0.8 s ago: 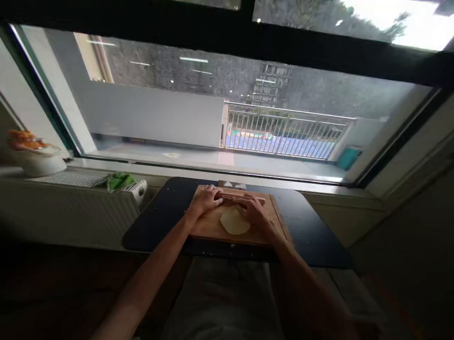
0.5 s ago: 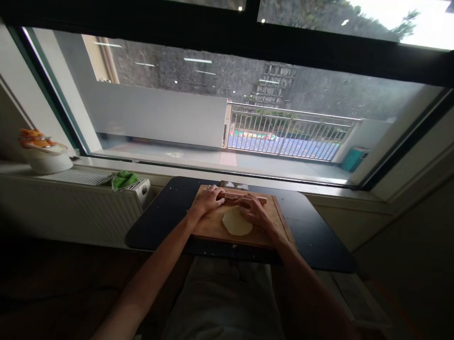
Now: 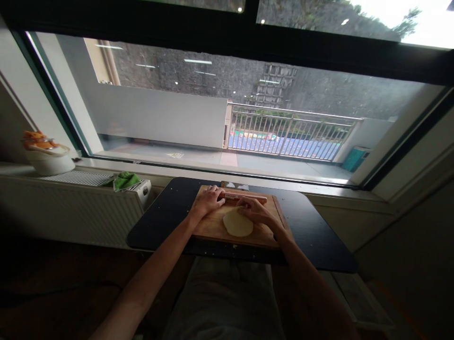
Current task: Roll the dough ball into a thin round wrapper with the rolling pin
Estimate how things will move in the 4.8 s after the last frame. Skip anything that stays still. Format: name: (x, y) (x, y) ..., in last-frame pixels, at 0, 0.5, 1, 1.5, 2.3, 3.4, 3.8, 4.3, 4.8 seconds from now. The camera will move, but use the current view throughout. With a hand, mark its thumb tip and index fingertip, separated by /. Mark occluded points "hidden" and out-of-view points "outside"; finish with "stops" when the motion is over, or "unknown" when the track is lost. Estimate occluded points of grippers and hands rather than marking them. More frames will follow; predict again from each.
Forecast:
wooden rolling pin: (236, 197) (237, 197) (237, 198) (234, 199) (235, 206) (235, 198) (234, 203) (235, 208) (235, 218)
flattened dough piece: (238, 222) (233, 211) (237, 216) stops
left hand: (224, 199)/(224, 195) (224, 199)/(225, 194) (224, 199)/(225, 194) (222, 190)/(220, 195) (220, 196)/(223, 192) (221, 192)/(220, 188) (220, 197)/(221, 191) (220, 200)/(218, 205) (219, 209)/(220, 208)
right hand: (236, 209)/(236, 207) (238, 214)/(234, 217) (248, 211)/(243, 210) (246, 190)/(246, 196) (249, 201)/(245, 196) (249, 193)/(248, 190) (249, 200)/(247, 190) (250, 205)/(249, 202) (252, 213)/(251, 207)

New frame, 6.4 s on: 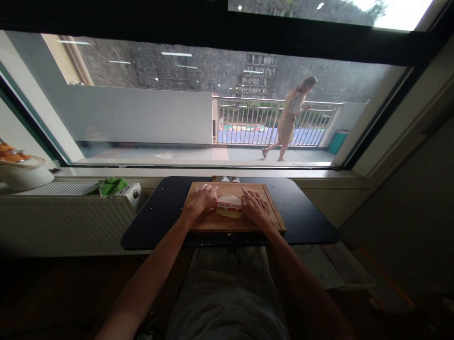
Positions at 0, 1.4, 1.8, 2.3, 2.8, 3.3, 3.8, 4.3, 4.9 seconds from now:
left hand: (215, 196)/(217, 189) (224, 215)/(224, 202) (231, 217)/(224, 204) (231, 216)/(224, 203) (225, 216)/(229, 203) (233, 217)/(229, 201) (236, 215)/(230, 203) stops
right hand: (244, 198)/(243, 188) (235, 219)/(232, 202) (235, 217)/(232, 203) (234, 216)/(232, 204) (233, 216)/(232, 206) (240, 216)/(233, 207) (238, 214)/(233, 206) (238, 214)/(235, 207) (242, 213)/(234, 206)

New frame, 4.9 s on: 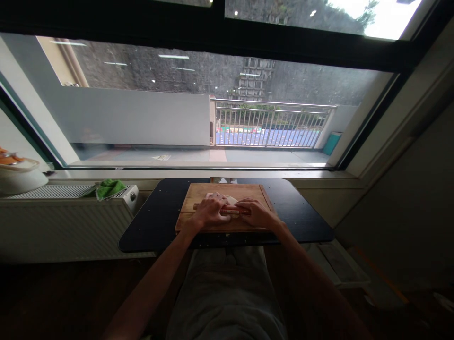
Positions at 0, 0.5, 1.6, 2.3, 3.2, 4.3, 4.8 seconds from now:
wooden rolling pin: (228, 210) (228, 210) (228, 204) (228, 200) (228, 206) (228, 212) (228, 212)
left hand: (230, 216)/(230, 207) (235, 215)/(231, 202) (214, 194)/(215, 187) (211, 188)/(213, 185) (212, 200)/(214, 198) (215, 207)/(215, 203) (215, 206)/(216, 201)
right hand: (240, 214)/(232, 206) (238, 214)/(232, 205) (245, 198)/(243, 191) (249, 189)/(245, 186) (255, 202)/(247, 195) (256, 209)/(249, 204) (256, 209)/(250, 204)

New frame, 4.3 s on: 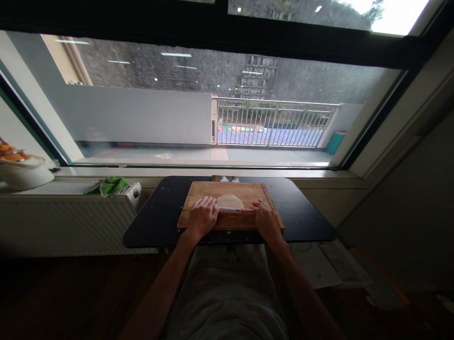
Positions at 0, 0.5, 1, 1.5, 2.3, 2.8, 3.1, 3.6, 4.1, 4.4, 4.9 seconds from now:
wooden rolling pin: (230, 210) (230, 210) (229, 205) (229, 199) stops
left hand: (216, 204)/(217, 201) (217, 204)/(218, 199) (217, 196)/(218, 189) (215, 188)/(217, 185) (212, 187)/(216, 183) (203, 189)/(205, 187) (211, 201)/(214, 200) (216, 204)/(217, 202) (216, 204)/(218, 205) (216, 205)/(219, 206) (214, 208)/(220, 205)
right hand: (257, 207)/(251, 202) (257, 208)/(251, 202) (256, 198)/(252, 192) (249, 188)/(248, 189) (223, 188)/(223, 189) stops

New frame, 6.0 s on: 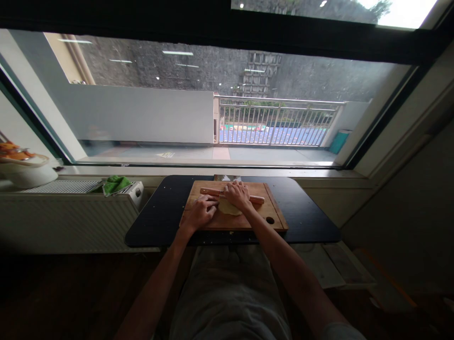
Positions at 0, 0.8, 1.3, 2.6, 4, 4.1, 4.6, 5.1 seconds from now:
left hand: (215, 205)/(222, 205) (216, 206)/(223, 203) (216, 205)/(221, 204) (211, 206)/(221, 204) (204, 196)/(205, 192) (204, 197)/(205, 190) stops
right hand: (227, 187)/(227, 188) (227, 186)/(227, 188) (226, 185)/(227, 188) (226, 186)/(227, 189) (222, 193)/(221, 185) (222, 188)/(222, 184) (222, 184)/(221, 180) (223, 189)/(222, 187)

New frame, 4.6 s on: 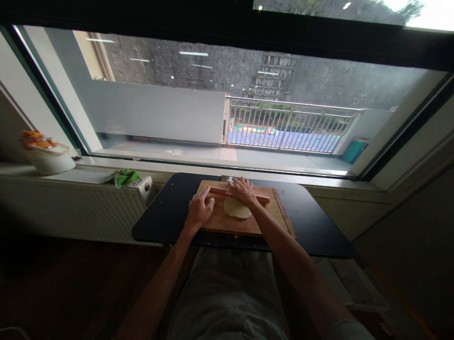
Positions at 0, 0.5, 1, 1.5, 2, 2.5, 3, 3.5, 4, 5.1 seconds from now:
left hand: (211, 197)/(211, 187) (211, 198)/(211, 188) (212, 198)/(213, 190) (212, 199)/(213, 189) (213, 200)/(214, 191) (215, 202)/(214, 191) (218, 204)/(217, 188) (218, 203)/(216, 189) (221, 203)/(219, 197) (218, 198)/(217, 201)
right hand: (230, 186)/(228, 182) (230, 190)/(229, 188) (231, 192)/(230, 190) (230, 188)/(228, 184) (232, 193)/(230, 187) (232, 192)/(230, 193) (232, 185)/(231, 181) (233, 190)/(230, 185) (229, 199)/(229, 193) (252, 206)/(248, 199)

